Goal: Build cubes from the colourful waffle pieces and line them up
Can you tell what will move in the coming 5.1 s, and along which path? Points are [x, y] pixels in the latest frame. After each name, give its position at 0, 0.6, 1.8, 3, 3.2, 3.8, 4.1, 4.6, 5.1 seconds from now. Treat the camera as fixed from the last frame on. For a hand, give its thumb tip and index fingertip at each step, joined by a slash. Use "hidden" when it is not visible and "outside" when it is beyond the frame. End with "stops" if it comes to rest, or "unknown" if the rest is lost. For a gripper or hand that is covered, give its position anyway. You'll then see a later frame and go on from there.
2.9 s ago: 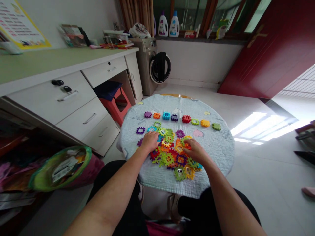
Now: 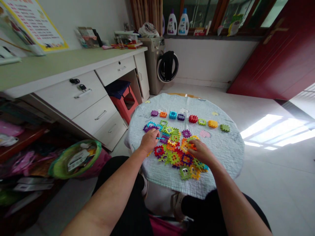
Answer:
light blue waffle pieces: [157, 140] [158, 141] [159, 140] [153, 121] [162, 117] [175, 113] stops
left hand: [155, 139]/[158, 138] [145, 141]/[151, 134] [157, 146]/[159, 137] [154, 126]/[155, 118] [161, 122]/[162, 114] [171, 117]/[175, 111] [171, 117]/[174, 112] [169, 116]/[172, 105] [151, 132]/[155, 124]

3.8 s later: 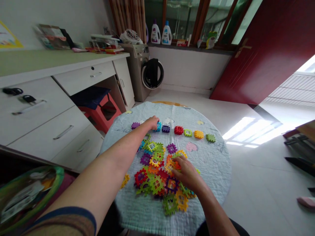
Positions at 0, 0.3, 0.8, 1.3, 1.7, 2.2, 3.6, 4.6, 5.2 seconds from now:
purple waffle pieces: [132, 149] [132, 149] [132, 149] [132, 149] [134, 155] [126, 161] [134, 159] [127, 163] [129, 163]
left hand: [154, 130]/[159, 123] [154, 130]/[158, 123] [152, 130]/[155, 117] [129, 153]/[135, 141] [129, 157]/[136, 153] [123, 172]/[126, 157] [140, 162]/[134, 154] [123, 170]/[130, 162] [125, 169]/[129, 161]

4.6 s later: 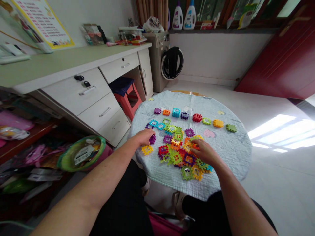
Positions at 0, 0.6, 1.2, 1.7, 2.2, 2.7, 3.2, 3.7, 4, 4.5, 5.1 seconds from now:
purple waffle pieces: [152, 138] [153, 138] [153, 130] [157, 109] stops
left hand: [149, 143]/[154, 138] [151, 142]/[153, 137] [152, 135]/[154, 128] [154, 112]/[157, 109] [158, 113]/[159, 110] [157, 114]/[159, 110] [157, 116]/[158, 107] [163, 140]/[165, 135] [167, 137]/[168, 133] stops
right hand: [192, 149]/[190, 143] [191, 149]/[190, 143] [192, 148]/[190, 142] [194, 148]/[191, 143] [194, 148]/[191, 143] [195, 148]/[191, 142] [194, 146]/[192, 142] [201, 144]/[199, 140] [202, 143]/[199, 139] [207, 144]/[201, 139] [203, 146]/[201, 141]

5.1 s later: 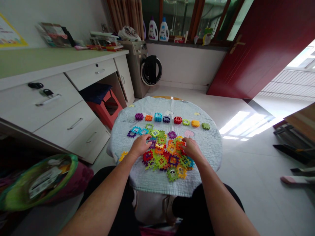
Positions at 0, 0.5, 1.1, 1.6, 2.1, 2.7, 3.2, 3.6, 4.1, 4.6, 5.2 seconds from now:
orange waffle piece: hidden hidden [171, 145] [171, 145] [169, 144] [164, 147] [171, 142] [172, 143] [171, 142] [171, 142] [171, 138]
orange waffle piece: hidden hidden hidden hidden hidden hidden hidden hidden [161, 147] [161, 146] [161, 138]
yellow waffle piece with white centre: [159, 146] [159, 146] [159, 146] [159, 146] hidden hidden [160, 146] [161, 144] [151, 139] [145, 141] [145, 141]
left hand: [151, 142]/[152, 138] [152, 142]/[153, 138] [152, 142]/[153, 138] [154, 143]/[156, 139] [163, 146]/[165, 142] [161, 145]/[164, 144] [159, 148]/[162, 142] [160, 146]/[161, 142] [148, 137]/[149, 135] [161, 149]/[161, 145] [159, 140]/[160, 139]
right hand: [184, 146]/[182, 141] [183, 147]/[182, 142] [179, 149]/[181, 140] [181, 142]/[180, 139] [173, 143]/[171, 141] [164, 147]/[167, 148] [169, 145]/[170, 145] [171, 143]/[172, 138] [171, 144]/[172, 138] [169, 145]/[169, 137] [166, 142]/[167, 137]

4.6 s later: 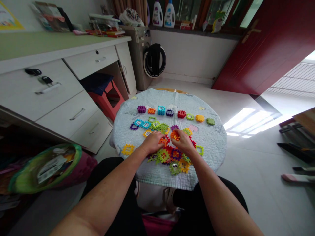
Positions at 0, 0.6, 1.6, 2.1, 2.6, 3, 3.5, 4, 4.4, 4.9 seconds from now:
orange waffle piece: [175, 136] [174, 132] [167, 137] [166, 137] [160, 133] [150, 111] stops
orange waffle piece: [164, 140] [165, 132] hidden hidden hidden hidden hidden hidden hidden hidden
yellow waffle frame: [128, 149] [128, 149] [128, 149] [128, 149] [128, 149] [128, 149] [128, 149] [128, 149] [127, 150] [138, 129]
left hand: [164, 143]/[165, 139] [162, 133]/[163, 133] [164, 132]/[167, 133] [168, 136]/[168, 133] [161, 133]/[161, 130] [138, 120]/[136, 116] [142, 123]/[146, 121] [134, 120]/[135, 119] [129, 151]/[130, 143] [135, 134]/[139, 133]
right hand: [173, 139]/[172, 131] [169, 136]/[171, 131] [165, 142]/[163, 132] [165, 143]/[164, 129] [159, 137]/[158, 131] [150, 116]/[151, 109] [150, 112]/[151, 109] [149, 110]/[151, 102] [171, 132]/[170, 124] [175, 145]/[174, 138]

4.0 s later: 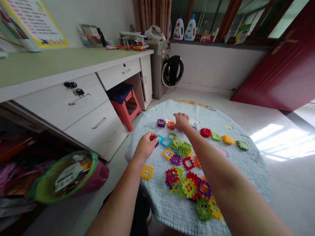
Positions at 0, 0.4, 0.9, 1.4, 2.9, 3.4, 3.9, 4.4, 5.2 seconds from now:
yellow waffle frame: [147, 172] [147, 174] [159, 149] [172, 155] [160, 160] [162, 160] [161, 161] [230, 138] [231, 139]
yellow waffle piece with white centre: [168, 154] [168, 154] [168, 154] [171, 155] [160, 160] [162, 161] [161, 162] [229, 140] [230, 140]
left hand: [158, 140]/[158, 137] [149, 175]/[150, 164] [157, 154]/[160, 153] [173, 158]/[169, 152] [155, 160]/[158, 155] [155, 141]/[158, 137] [161, 142]/[162, 138] [172, 148]/[173, 147] [174, 151]/[174, 148]
right hand: [171, 126]/[173, 116] [199, 158]/[197, 147] [204, 177]/[201, 165] [210, 175]/[207, 164] [193, 173]/[189, 158] [164, 164]/[159, 154] [164, 165]/[162, 156] [229, 144]/[227, 134] [229, 143]/[232, 131]

